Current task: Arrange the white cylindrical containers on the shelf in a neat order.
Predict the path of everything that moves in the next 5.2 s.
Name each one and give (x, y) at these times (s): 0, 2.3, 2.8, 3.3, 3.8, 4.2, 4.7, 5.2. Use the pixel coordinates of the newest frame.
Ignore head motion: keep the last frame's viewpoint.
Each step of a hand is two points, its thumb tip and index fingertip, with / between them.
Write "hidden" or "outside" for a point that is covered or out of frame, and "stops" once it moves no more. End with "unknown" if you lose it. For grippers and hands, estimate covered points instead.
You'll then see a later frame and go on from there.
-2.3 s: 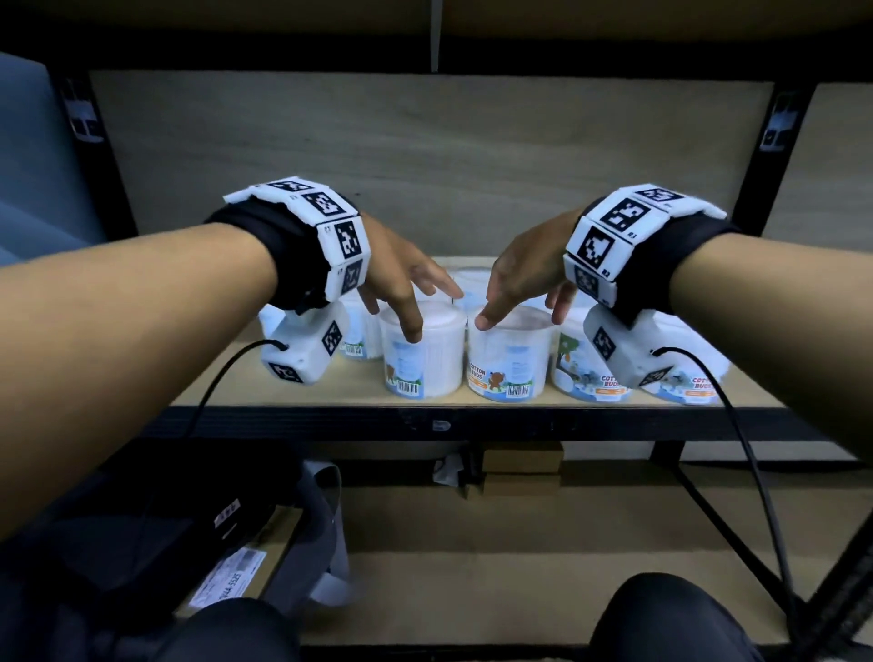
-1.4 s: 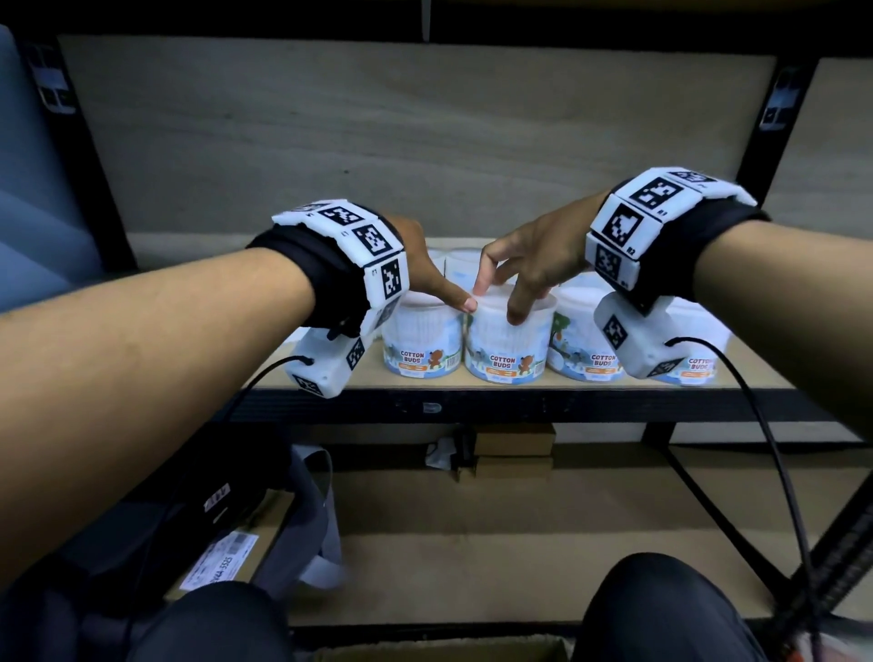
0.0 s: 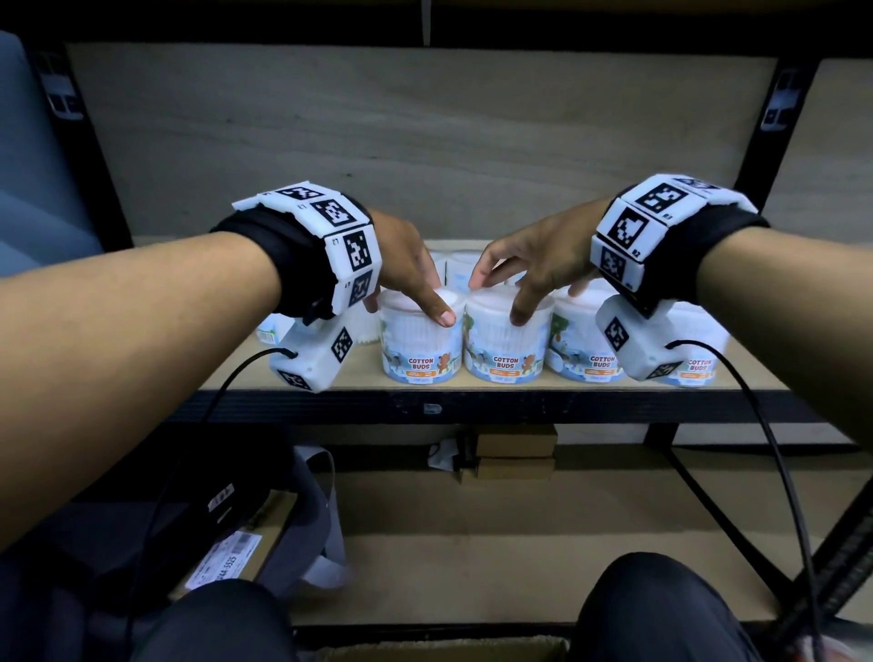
white cotton buds tub: (276, 329) (253, 311) (227, 326) (230, 320) (228, 326) (234, 326) (236, 330) (240, 333)
white cotton buds tub: (362, 325) (333, 306) (319, 321) (325, 320) (322, 324) (322, 324) (327, 327) (333, 334)
left hand: (462, 316)/(445, 297) (305, 302)/(307, 278) (284, 309)/(287, 277) (243, 308)/(284, 281) (276, 301)/(268, 286) (274, 300)/(277, 256) (272, 305)/(285, 282) (289, 302)/(282, 292)
right hand: (517, 323)/(476, 293) (320, 288)/(321, 271) (291, 299)/(300, 281) (280, 280)/(326, 255) (323, 316)/(303, 293) (267, 295)/(299, 271) (290, 311)/(301, 290) (288, 316)/(301, 290)

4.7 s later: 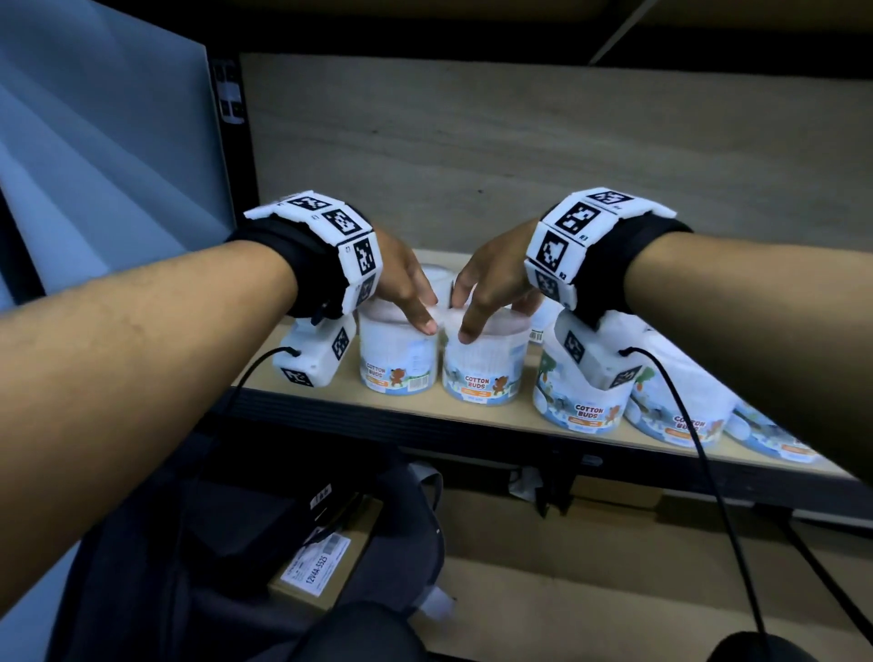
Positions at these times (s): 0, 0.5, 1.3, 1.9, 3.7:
white cotton buds tub: (484, 358) (493, 366) (493, 367) (503, 386) (503, 386)
white cotton buds tub: hidden hidden hidden (706, 309) (686, 322)
left hand: (435, 330)/(436, 303) (461, 331)/(436, 315) (468, 342)/(438, 327) (504, 281)/(489, 258) (713, 319)/(714, 294)
right hand: (458, 340)/(458, 315) (463, 347)/(462, 316) (466, 350)/(461, 318) (578, 284)/(573, 267) unknown

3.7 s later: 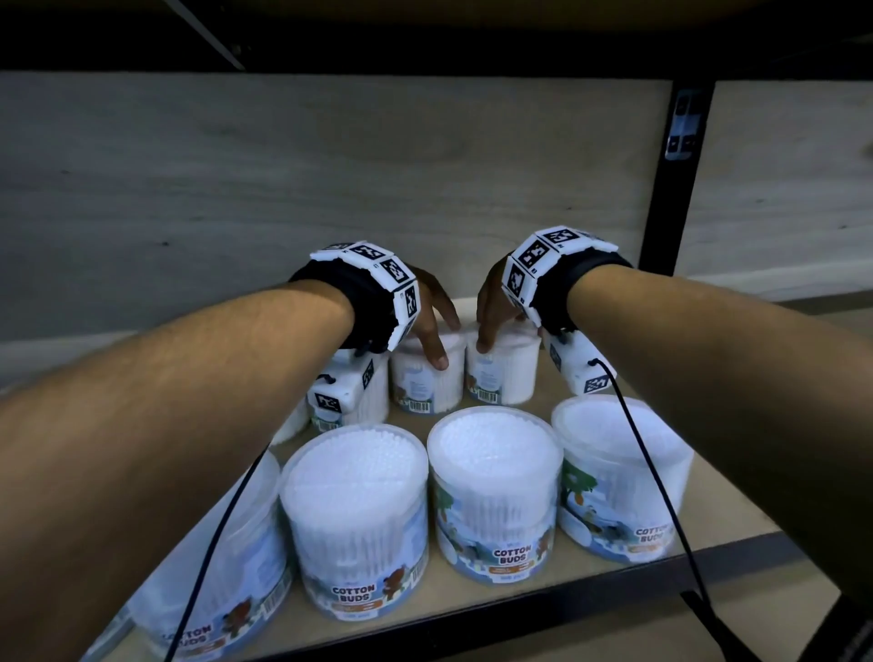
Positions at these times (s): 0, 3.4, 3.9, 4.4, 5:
white cotton buds tub: (427, 373) hidden hidden (440, 390) (445, 385)

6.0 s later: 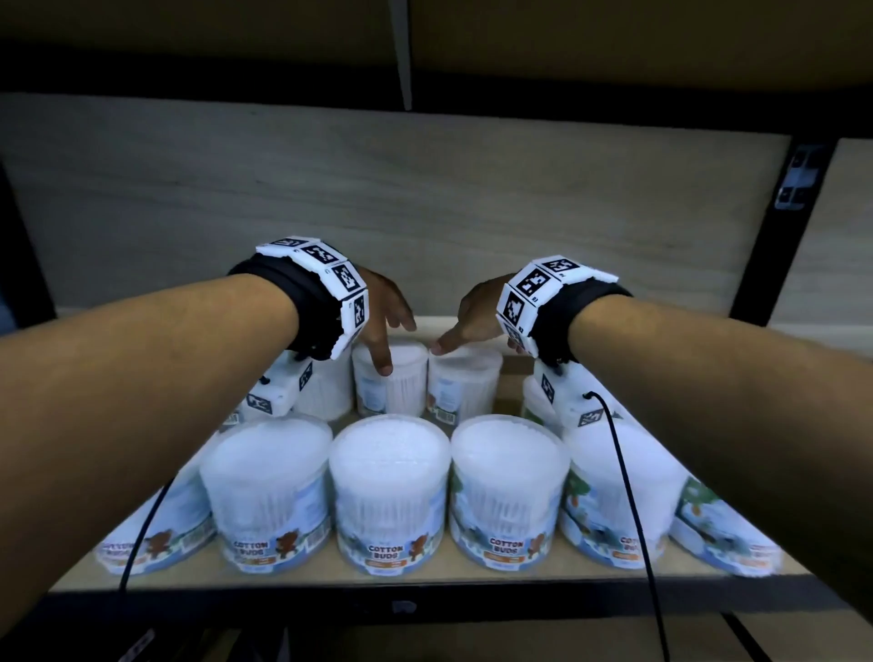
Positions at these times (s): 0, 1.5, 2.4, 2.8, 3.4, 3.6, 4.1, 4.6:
white cotton buds tub: (464, 384) (462, 385) (466, 387) (463, 385) (465, 387) (466, 389) (470, 395) (477, 398)
left hand: (395, 365)/(413, 321) (416, 370)/(415, 322) (414, 356)/(416, 330) (446, 374)/(391, 355) (438, 378)/(390, 358) (425, 376)/(391, 353) (420, 381)/(400, 352) (422, 400)/(403, 370)
right hand: (409, 356)/(469, 342) (432, 351)/(454, 328) (459, 378)/(447, 347) (461, 382)/(437, 348) (462, 378)/(441, 350) (455, 382)/(440, 356) (454, 398)/(439, 372) (461, 406)/(444, 381)

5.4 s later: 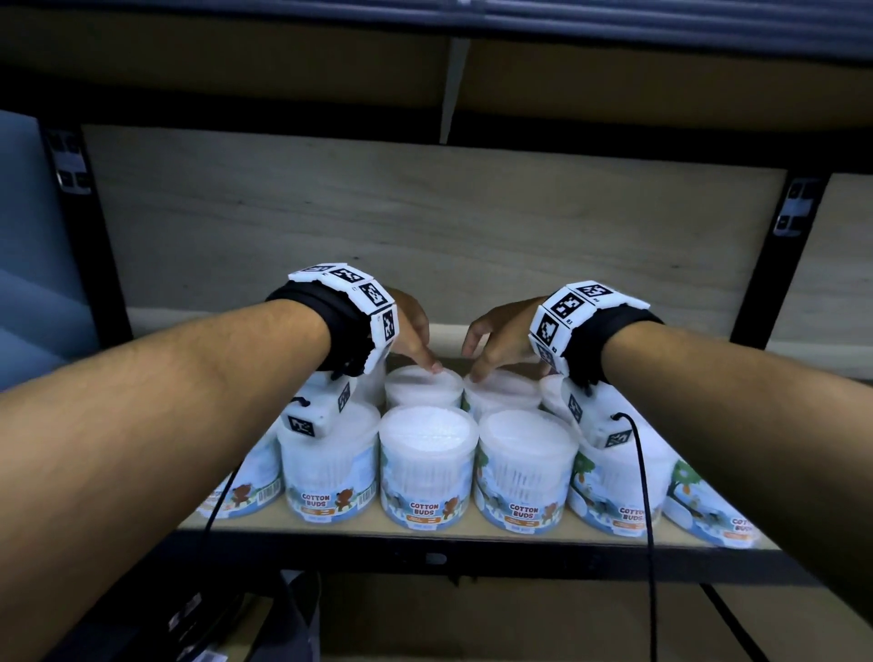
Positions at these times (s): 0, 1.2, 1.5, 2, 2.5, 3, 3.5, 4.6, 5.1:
white cotton buds tub: (366, 386) (349, 375) (350, 376) (340, 377) (341, 378) stops
left hand: (442, 367)/(425, 345) (298, 364)/(318, 331) (293, 364)/(318, 336) (309, 368)/(288, 352) (298, 367)/(304, 324) (277, 366)/(305, 351) (286, 367)/(302, 352) (302, 362)/(307, 350) (296, 376)/(307, 359)
right hand: (473, 377)/(467, 358) (319, 357)/(356, 339) (319, 366)/(349, 344) (337, 371)/(329, 348) (298, 358)/(318, 343) (317, 364)/(319, 345) (333, 366)/(318, 353) (332, 363)/(324, 342) (331, 373)/(328, 358)

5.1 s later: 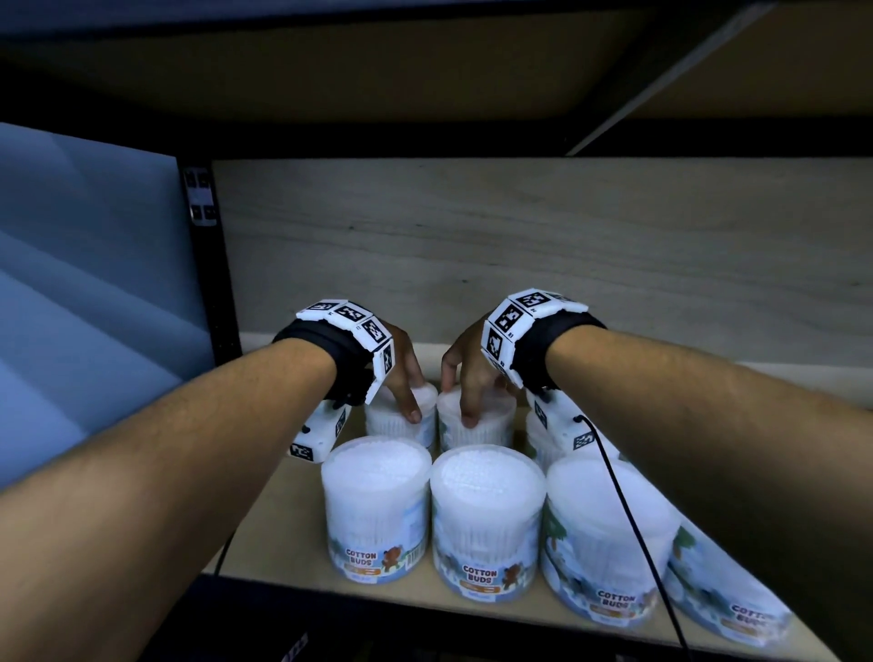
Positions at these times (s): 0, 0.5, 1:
right hand: (468, 415)/(455, 394) (467, 424)/(459, 394) (458, 442)/(478, 423)

